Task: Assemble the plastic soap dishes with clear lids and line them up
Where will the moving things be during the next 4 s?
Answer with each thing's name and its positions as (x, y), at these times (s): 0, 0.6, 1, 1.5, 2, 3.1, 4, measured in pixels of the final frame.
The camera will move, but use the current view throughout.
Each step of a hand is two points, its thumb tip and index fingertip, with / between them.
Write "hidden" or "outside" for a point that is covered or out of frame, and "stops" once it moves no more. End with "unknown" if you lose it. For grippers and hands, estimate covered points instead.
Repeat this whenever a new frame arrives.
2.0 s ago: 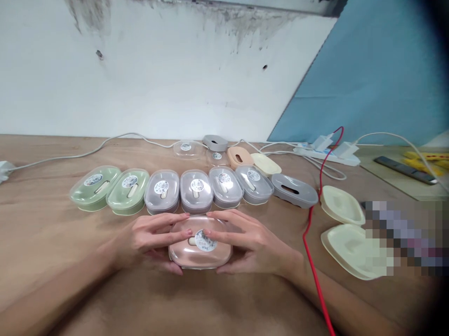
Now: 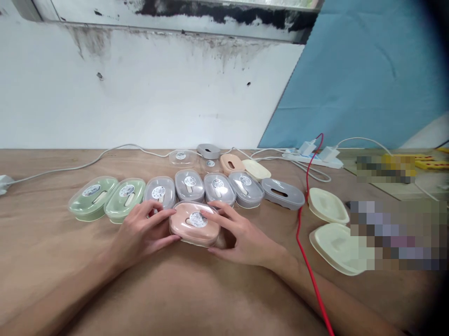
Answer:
pink soap dish with clear lid: (194, 223) (192, 227) (197, 218) (187, 201) (189, 208) stops
clear lid with sticker: (181, 158) (181, 158) (181, 158) (181, 158) hidden hidden (197, 155)
left hand: (175, 230)/(175, 211) (154, 216)/(158, 194) (156, 206)/(160, 190) (163, 171)/(162, 172) unknown
right hand: (211, 247)/(201, 213) (201, 247)/(199, 231) (195, 238)/(198, 225) (174, 212)/(188, 202) (220, 156)/(222, 158) (228, 144)/(231, 145) (219, 155)/(216, 157)

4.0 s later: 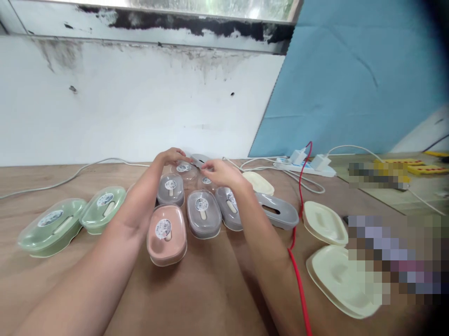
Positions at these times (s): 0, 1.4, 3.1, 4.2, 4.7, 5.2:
clear lid with sticker: (182, 168) (77, 234) (111, 250) stops
clear lid with sticker: hidden (91, 237) (104, 273) stops
pink slotted soap dish insert: hidden (233, 178) (229, 158) (164, 319) stops
cream soap dish base: (258, 183) (258, 183) (258, 183) (258, 183) (251, 179) (216, 211)
left hand: (188, 157)/(186, 157) (96, 196)/(91, 171) unknown
right hand: (202, 170)/(200, 171) (224, 164)/(226, 165) (227, 165)/(238, 148) (225, 190)/(223, 186) (246, 178)/(258, 172) (220, 223)/(225, 187)

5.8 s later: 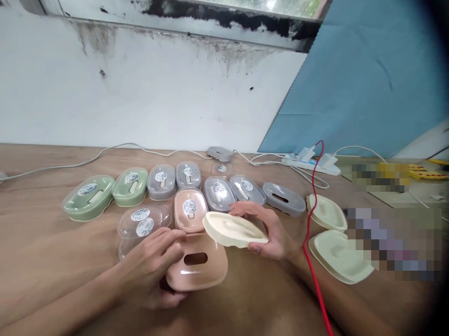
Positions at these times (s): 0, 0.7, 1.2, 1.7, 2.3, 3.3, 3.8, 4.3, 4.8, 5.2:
clear lid with sticker: (145, 218) (145, 218) (145, 218) (145, 218) (145, 218) (145, 218) (141, 210) (147, 207) (150, 203) (182, 218)
pink slotted soap dish insert: (196, 260) (189, 217) (185, 213) (197, 226) (206, 237) (194, 234) (194, 228) (191, 226) (193, 230) (193, 230)
cream soap dish base: (235, 230) (227, 250) (208, 254) (207, 252) (204, 255) (194, 249) hidden hidden hidden hidden
left hand: (180, 281)/(183, 261) (180, 234)/(176, 213) (177, 226)/(167, 208) (183, 246)/(182, 225) (192, 263)/(191, 224) (178, 254)/(189, 230) (157, 217)/(153, 200) (156, 217)/(157, 198) (154, 210)/(155, 195) (176, 235)/(188, 217)
right hand: (246, 250)/(232, 215) (248, 266)/(223, 227) (214, 278)/(215, 238) (211, 271)/(230, 226) (213, 266)/(208, 214) (199, 263)/(193, 212) (201, 244)/(194, 215) (202, 246)/(197, 229) (206, 248)/(203, 234) (204, 253)/(206, 210)

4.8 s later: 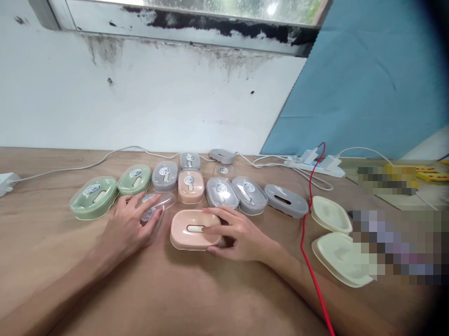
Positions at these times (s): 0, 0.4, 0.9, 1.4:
clear lid with sticker: (154, 203) (185, 218) (195, 225) (195, 229)
left hand: (157, 211)/(159, 196) (179, 235)/(191, 217) (184, 242)/(185, 210) (183, 249)/(181, 209)
right hand: (208, 248)/(205, 234) (206, 252)/(208, 210) (203, 249)/(199, 211) (201, 252)/(195, 216)

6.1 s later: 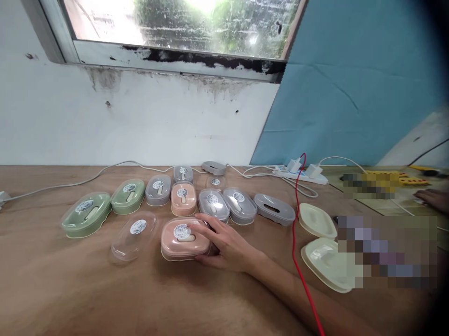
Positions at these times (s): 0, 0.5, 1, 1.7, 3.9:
clear lid with sticker: (185, 235) (185, 235) (183, 239) (188, 232) (147, 213)
clear lid with sticker: (134, 237) (134, 237) (134, 237) (139, 228) (185, 239)
pink slotted soap dish insert: (186, 239) (186, 239) (183, 242) (189, 235) (148, 216)
cream soap dish base: (318, 221) (318, 221) (318, 221) (318, 221) (308, 217)
right hand: (198, 258)/(189, 227) (196, 262)/(189, 227) (193, 267)/(186, 231) (196, 259)/(195, 228) (295, 206)/(304, 204)

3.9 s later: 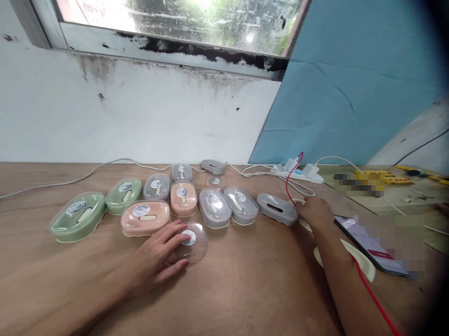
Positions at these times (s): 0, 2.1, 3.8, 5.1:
grey slotted soap dish insert: (277, 209) (277, 209) hidden (209, 299)
cream soap dish base: (306, 216) (300, 206) hidden (236, 255)
cream soap dish base: (345, 260) (345, 260) (345, 260) (315, 261)
left hand: (183, 258)/(192, 239) (185, 259)/(194, 240) (184, 260)/(193, 241) outside/(217, 279)
right hand: (293, 205)/(301, 203) (289, 197)/(301, 195) unknown

